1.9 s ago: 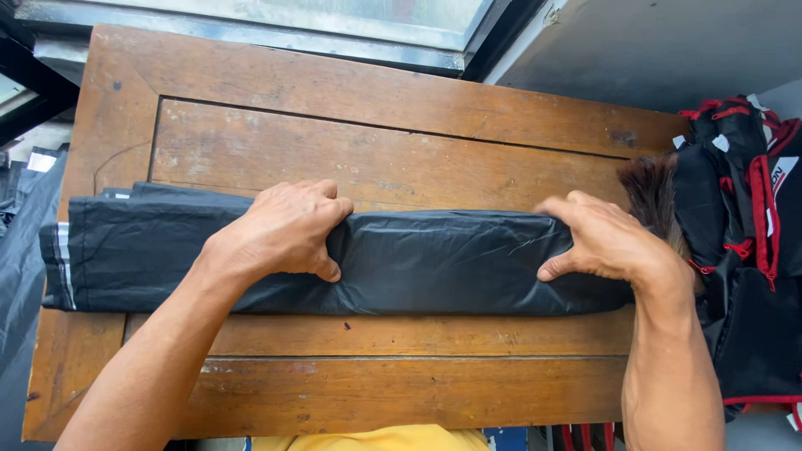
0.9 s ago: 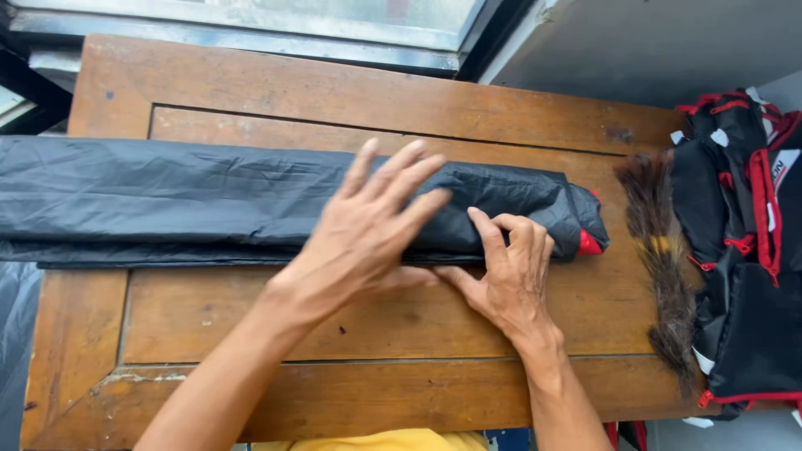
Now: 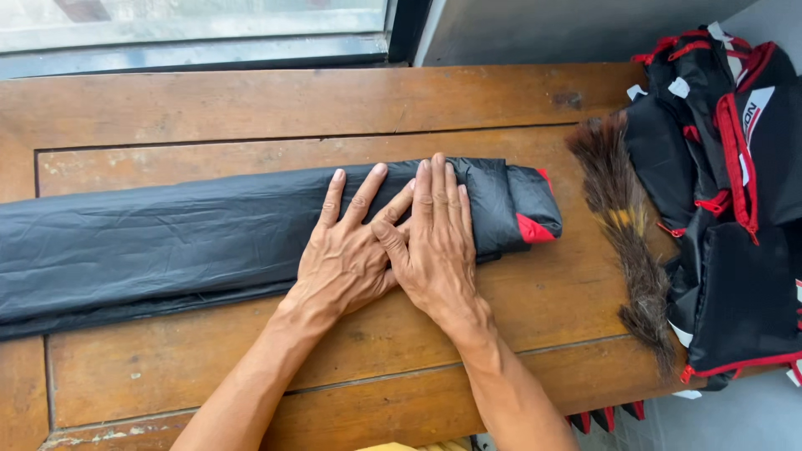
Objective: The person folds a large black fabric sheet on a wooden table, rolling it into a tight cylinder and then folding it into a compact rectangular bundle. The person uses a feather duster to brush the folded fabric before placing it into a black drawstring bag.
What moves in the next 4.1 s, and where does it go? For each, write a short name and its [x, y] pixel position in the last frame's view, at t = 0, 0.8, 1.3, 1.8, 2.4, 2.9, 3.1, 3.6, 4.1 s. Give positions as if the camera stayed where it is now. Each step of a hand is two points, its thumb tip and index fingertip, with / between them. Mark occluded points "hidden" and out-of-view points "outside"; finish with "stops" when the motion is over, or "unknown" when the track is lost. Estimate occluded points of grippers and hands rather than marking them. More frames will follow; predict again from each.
black folded fabric sheet with red trim: [251, 238] [227, 241] [187, 252] [216, 243] [275, 228] [280, 231] [278, 230] [279, 234] [257, 243]
left hand: [423, 262]/[432, 206] [407, 276]/[382, 188] [355, 254]/[350, 200] [393, 288]/[359, 201] [440, 286]/[427, 203] [450, 286]/[433, 204] [450, 285]/[429, 203] [434, 267]/[426, 204] [418, 253]/[399, 190]
right hand: [373, 226]/[423, 165] [466, 220]/[506, 182] [292, 226]/[337, 150] [360, 222]/[405, 164] [434, 208]/[487, 159] [478, 217]/[523, 176] [487, 201]/[537, 170] [393, 231]/[429, 173] [324, 252]/[360, 178]

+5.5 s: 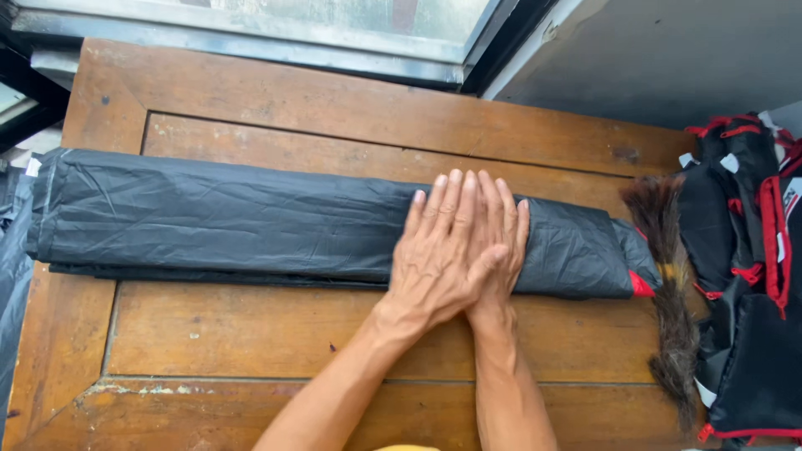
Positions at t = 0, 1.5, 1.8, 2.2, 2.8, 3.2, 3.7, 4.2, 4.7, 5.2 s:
black folded fabric sheet with red trim: [341, 231] [351, 243] [360, 240] [362, 241] [347, 246] [343, 244] [304, 241] [323, 238] [346, 247] [333, 250]
left hand: [504, 251]/[472, 183] [421, 240]/[379, 181] [399, 239]/[367, 185] [380, 243]/[344, 191] [289, 240]/[249, 190] [299, 213]/[254, 160] [151, 195]/[105, 148] [144, 195]/[117, 147] [154, 203]/[115, 146] [300, 252]/[298, 205]
right hand: [455, 218]/[472, 179] [445, 219]/[494, 176] [378, 221]/[398, 177] [371, 217]/[396, 178] [286, 226]/[298, 180] [285, 228]/[297, 182] [265, 228]/[291, 179] [165, 219]/[233, 158] [355, 234]/[410, 194] [262, 233]/[305, 179]

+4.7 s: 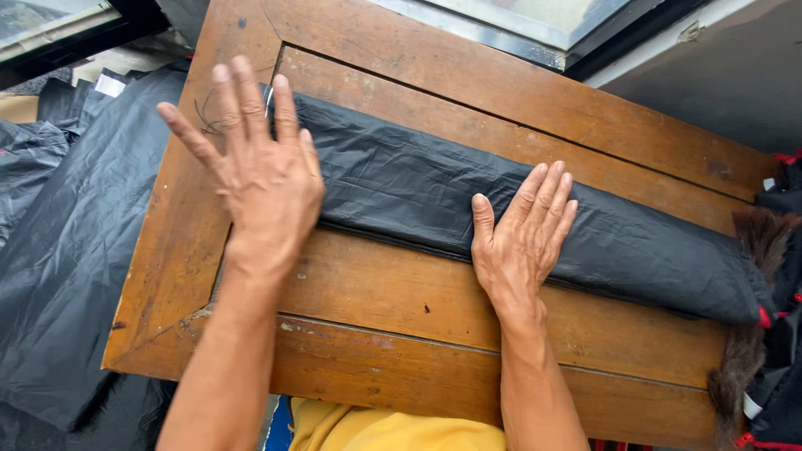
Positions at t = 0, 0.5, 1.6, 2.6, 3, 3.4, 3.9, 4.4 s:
black folded fabric sheet with red trim: [482, 209] [462, 211] [448, 203] [456, 207] [461, 205] [452, 203] [447, 203] [436, 204]
left hand: [308, 134]/[282, 69] [423, 208]/[432, 161] [563, 254]/[586, 208] [557, 268]/[578, 208] [565, 290]/[583, 227] [564, 284]/[586, 225] [559, 288]/[586, 227] [558, 288]/[588, 227]
right hand: [478, 200]/[543, 168] [405, 182]/[451, 135] [563, 223]/[600, 184] [515, 217]/[565, 168] [555, 222]/[623, 188] [622, 235]/[680, 212] [647, 238]/[687, 214] [674, 253]/[703, 236]

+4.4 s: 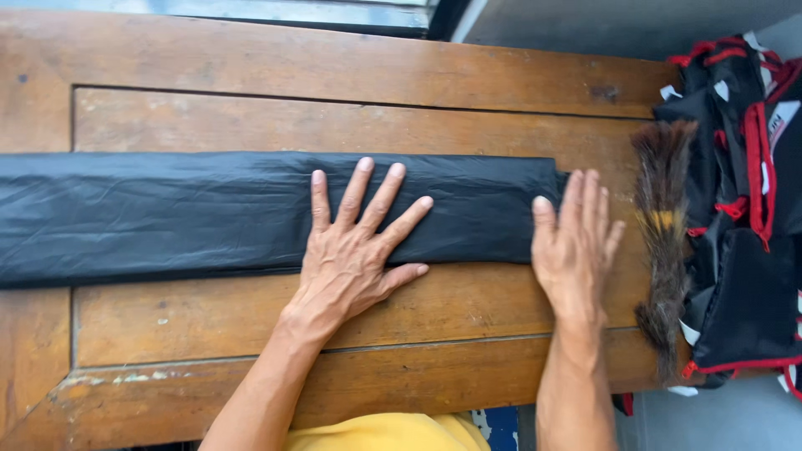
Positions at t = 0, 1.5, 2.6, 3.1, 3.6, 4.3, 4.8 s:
black folded fabric sheet with red trim: [276, 214] [306, 203] [282, 217] [263, 217] [284, 211] [290, 201] [294, 198]
left hand: [425, 269]/[431, 200] [403, 270]/[364, 175] [245, 223]/[199, 169] [140, 207]/outside [141, 215]/[13, 147] [369, 266]/[376, 202] [435, 271]/[425, 226]
right hand: [542, 202]/[580, 173] [459, 188]/[510, 151] [180, 221]/[207, 146] [157, 220]/[199, 152] [218, 229]/[243, 155] [399, 232]/[430, 168] [559, 205]/[643, 192]

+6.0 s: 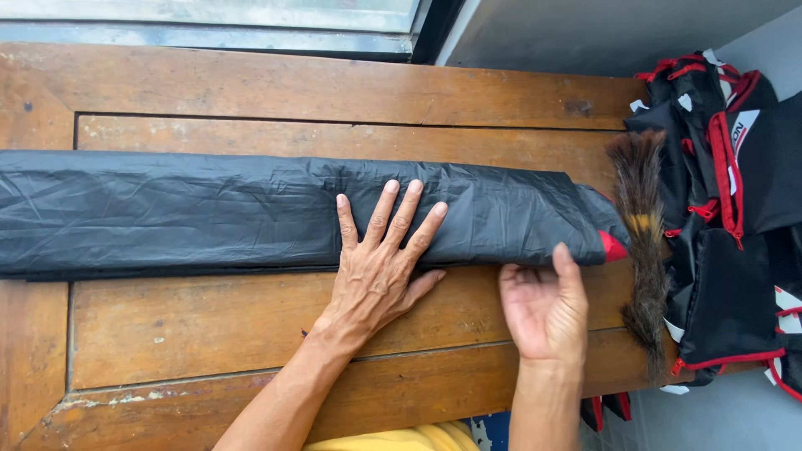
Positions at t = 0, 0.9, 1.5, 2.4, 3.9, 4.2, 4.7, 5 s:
black folded fabric sheet with red trim: [301, 215] [268, 220] [201, 222] [199, 227] [184, 219] [182, 215] [177, 218] [172, 213]
left hand: [442, 275]/[445, 207] [438, 281]/[430, 208] [410, 310]/[405, 263] [334, 246]/[330, 204] [311, 192]/[294, 139] [313, 188]/[290, 137] [309, 195]/[289, 142] [308, 200]/[297, 147]
right hand: [560, 250]/[556, 239] [431, 208]/[490, 184] [345, 228]/[331, 219] [355, 224]/[342, 207] [335, 175]/[350, 125] [337, 175]/[355, 125] [404, 153]/[391, 133] [395, 161]/[392, 125]

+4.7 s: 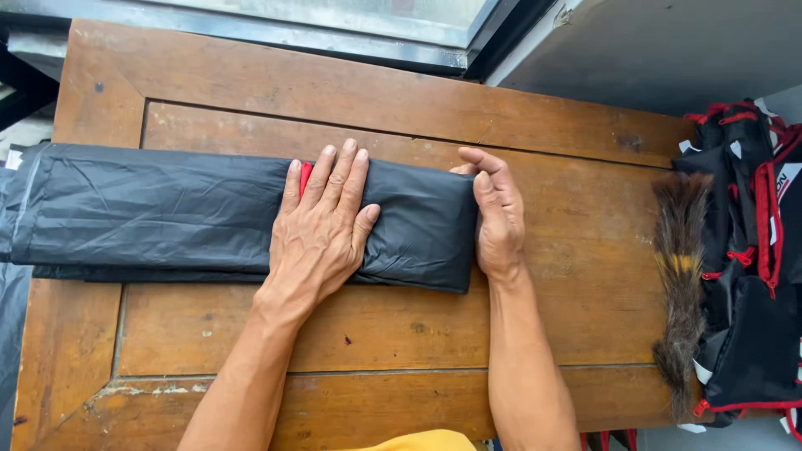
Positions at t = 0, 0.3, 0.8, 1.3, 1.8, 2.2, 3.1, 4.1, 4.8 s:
black folded fabric sheet with red trim: [251, 219] [249, 214] [264, 224] [268, 221] [284, 229] [290, 233] [302, 230] [462, 231] [443, 224]
left hand: [376, 208]/[365, 154] [375, 213]/[372, 160] [392, 216]/[381, 166] [387, 216]/[378, 164] [388, 215]/[376, 166] [352, 230]/[353, 175] [302, 230]/[253, 222] [509, 298]/[506, 198] [508, 279]/[506, 191]
right hand: [482, 179]/[464, 155] [477, 187]/[470, 149] [461, 177]/[478, 136] [389, 222]/[413, 170] [399, 214]/[418, 161] [360, 248]/[362, 192] [354, 258]/[365, 201] [518, 240]/[548, 207] [482, 193]/[480, 152]

